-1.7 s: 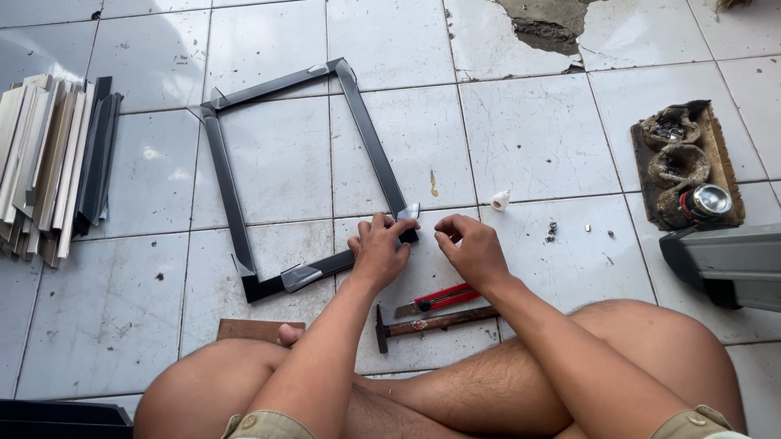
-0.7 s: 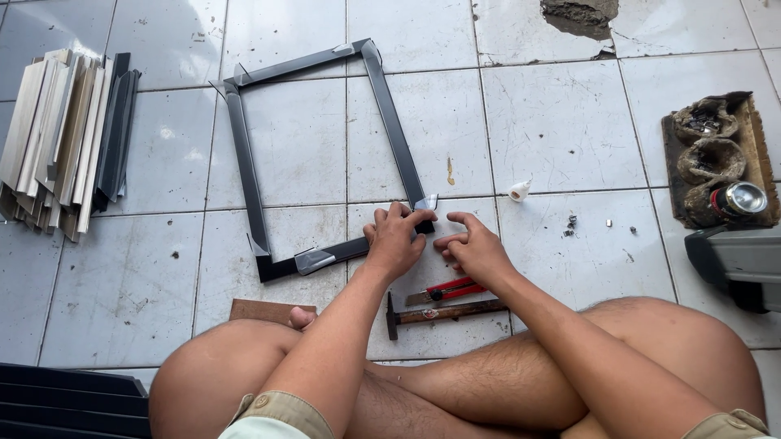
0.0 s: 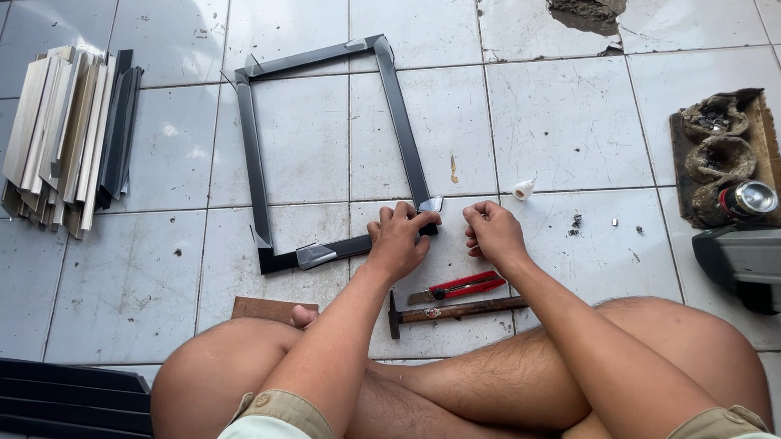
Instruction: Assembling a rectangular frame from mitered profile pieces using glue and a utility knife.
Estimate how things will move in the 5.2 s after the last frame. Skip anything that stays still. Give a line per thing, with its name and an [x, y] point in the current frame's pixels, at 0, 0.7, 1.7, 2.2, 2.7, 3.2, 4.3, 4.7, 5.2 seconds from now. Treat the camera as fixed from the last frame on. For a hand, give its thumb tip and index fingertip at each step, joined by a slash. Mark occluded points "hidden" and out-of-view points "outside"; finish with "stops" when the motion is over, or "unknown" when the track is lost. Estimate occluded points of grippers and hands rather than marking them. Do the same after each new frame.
dark gray rectangular frame: [336, 155] [338, 151] [338, 155] [353, 149] [411, 121] [404, 125] [505, 67] [539, 102] [542, 116]
left hand: [424, 238]/[436, 222] [433, 240]/[432, 226] [400, 253]/[396, 210] [383, 240]/[407, 225] [401, 227]/[424, 197] [444, 213]/[403, 221] [410, 208]/[367, 166] [425, 231]/[434, 167] [425, 225]/[419, 201]
right hand: [470, 214]/[466, 219] [461, 217]/[457, 227] [466, 212]/[458, 231] [467, 208]/[457, 211] [472, 187]/[448, 200] [458, 190]/[439, 194] [440, 217]/[435, 202] [436, 223]/[432, 204] [432, 238]/[423, 201]

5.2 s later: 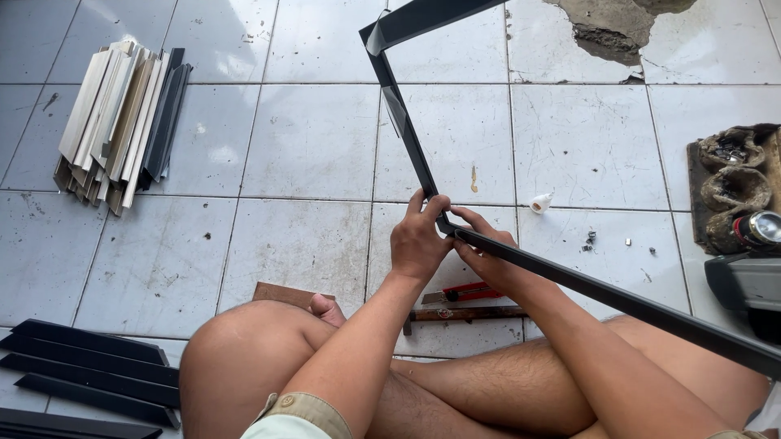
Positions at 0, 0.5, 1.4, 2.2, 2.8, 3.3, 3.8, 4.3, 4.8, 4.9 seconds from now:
dark gray rectangular frame: [574, 134] [605, 164] [590, 173] [587, 174] [587, 174] [587, 174] [589, 168] [584, 149] [557, 116] [550, 104]
small white glue bottle: [541, 202] [541, 202] [490, 224] [488, 224] [487, 224] [487, 225] [513, 197] [534, 203] stops
right hand: [456, 243]/[451, 207] [545, 216]/[571, 190] [487, 239]/[479, 225] [480, 239]/[473, 224] [479, 238]/[472, 226] [477, 238]/[472, 226] [509, 199]/[506, 192] [527, 210]/[530, 196] [467, 242]/[466, 205] [468, 229]/[464, 211]

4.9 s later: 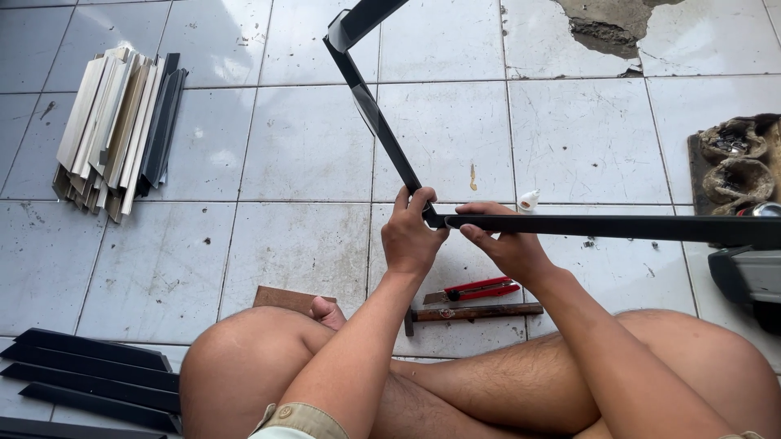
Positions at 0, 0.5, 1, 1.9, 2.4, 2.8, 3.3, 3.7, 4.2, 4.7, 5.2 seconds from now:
dark gray rectangular frame: [543, 98] [539, 77] [550, 78] [545, 84] [586, 57] [532, 69] [374, 95] [357, 100] [351, 108] [350, 104] [351, 120]
small white glue bottle: [527, 201] [527, 201] [527, 201] [527, 201] [527, 201] [527, 201] [527, 201] [527, 201] [527, 201] [525, 198] [503, 209]
left hand: [442, 222]/[433, 200] [465, 237]/[443, 192] [473, 243]/[443, 186] [440, 194]/[446, 185] [464, 201]/[457, 171] [483, 211]/[478, 177] [485, 211]/[472, 193] [440, 192]/[437, 188] [416, 194]/[414, 187] stops
right hand: [464, 227]/[460, 209] [482, 207]/[475, 204] [487, 197]/[479, 198] [505, 192]/[491, 194] [506, 181]/[502, 186] [506, 185]/[507, 190] [474, 203]/[480, 197] [481, 193]/[484, 183] [562, 213]/[579, 184] [511, 199]/[512, 192] [488, 222]/[495, 220]

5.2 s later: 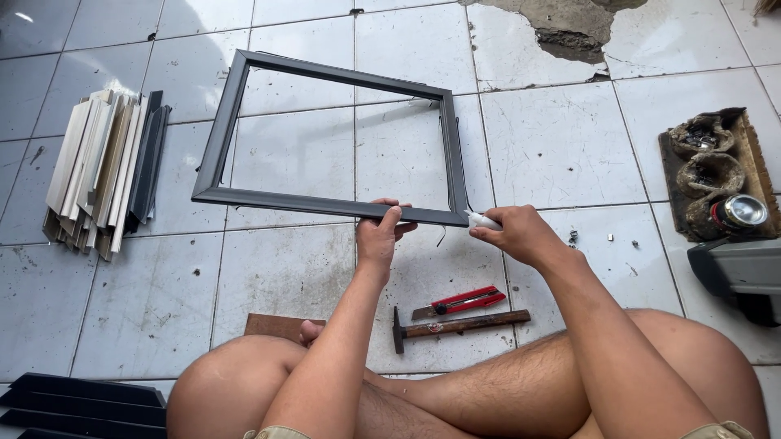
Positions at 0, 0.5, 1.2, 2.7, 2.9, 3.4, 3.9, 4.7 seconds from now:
dark gray rectangular frame: [338, 143] [337, 143] [338, 144] [336, 143] [338, 146] [333, 142] [381, 105] [450, 117]
small white glue bottle: [483, 221] [485, 223] [486, 222] [523, 214] stops
left hand: [398, 210]/[396, 202] [398, 210]/[395, 201] [397, 210]/[395, 201] [398, 210]/[396, 199] [399, 208]/[396, 198] [394, 206]/[391, 200] [467, 216]/[455, 198] [386, 188]/[387, 193]
right hand: [474, 233]/[482, 231] [476, 235]/[483, 229] [479, 233]/[484, 226] [542, 229]/[552, 194] [506, 237]/[478, 211] [486, 231]/[479, 218] [455, 224]/[456, 203] [491, 185]/[473, 184]

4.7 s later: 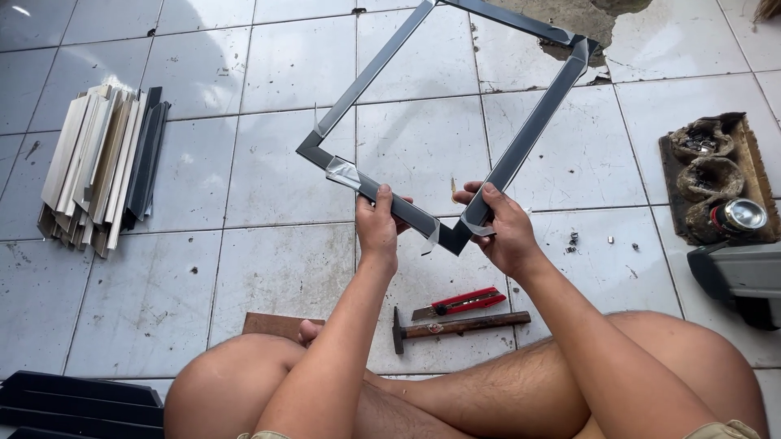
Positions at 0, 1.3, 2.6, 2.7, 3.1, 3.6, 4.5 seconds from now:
dark gray rectangular frame: [449, 116] [440, 139] [387, 121] [388, 129] [437, 137] [434, 132] [547, 83]
left hand: [383, 187]/[384, 192] [386, 180]/[408, 168] [325, 183]/[350, 169] [312, 188]/[340, 177] [407, 195]/[410, 199] [438, 206]/[412, 207] [426, 217]/[411, 159]
right hand: [489, 185]/[471, 185] [460, 209]/[454, 185] [471, 220]/[455, 208] [495, 204]/[464, 205] [480, 196]/[469, 192] [448, 226]/[464, 192] [450, 228]/[456, 216]

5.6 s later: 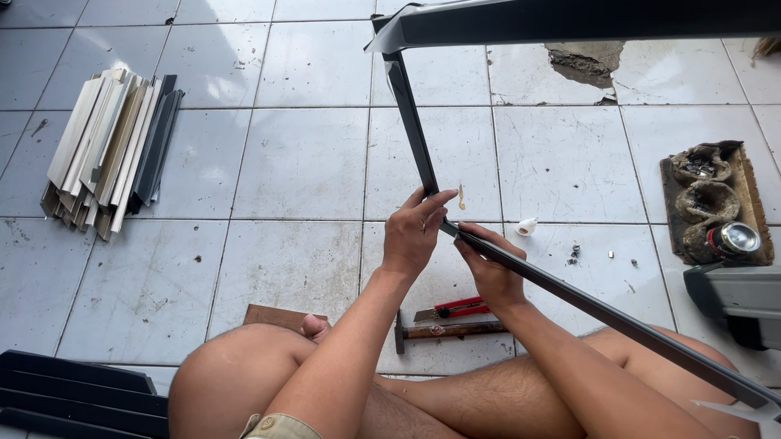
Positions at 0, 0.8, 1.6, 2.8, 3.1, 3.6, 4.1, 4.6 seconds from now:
dark gray rectangular frame: [580, 159] [581, 161] [583, 183] [578, 185] [579, 186] [579, 185] [581, 183] [577, 155]
small white glue bottle: [526, 227] [526, 227] [477, 222] [470, 231] [469, 232] [469, 232] [502, 212] [519, 226]
left hand: [441, 207]/[458, 188] [442, 230]/[441, 210] [442, 235]/[446, 214] [439, 237]/[443, 216] [439, 237]/[443, 216] [439, 238]/[443, 217] [440, 237]/[442, 216] [439, 233]/[437, 211]
right hand: [455, 240]/[460, 223] [457, 253]/[448, 228] [470, 233]/[467, 220] [468, 243]/[459, 227] [467, 243]/[458, 228] [465, 241]/[455, 228] [498, 219]/[497, 208] [534, 234]/[545, 203]

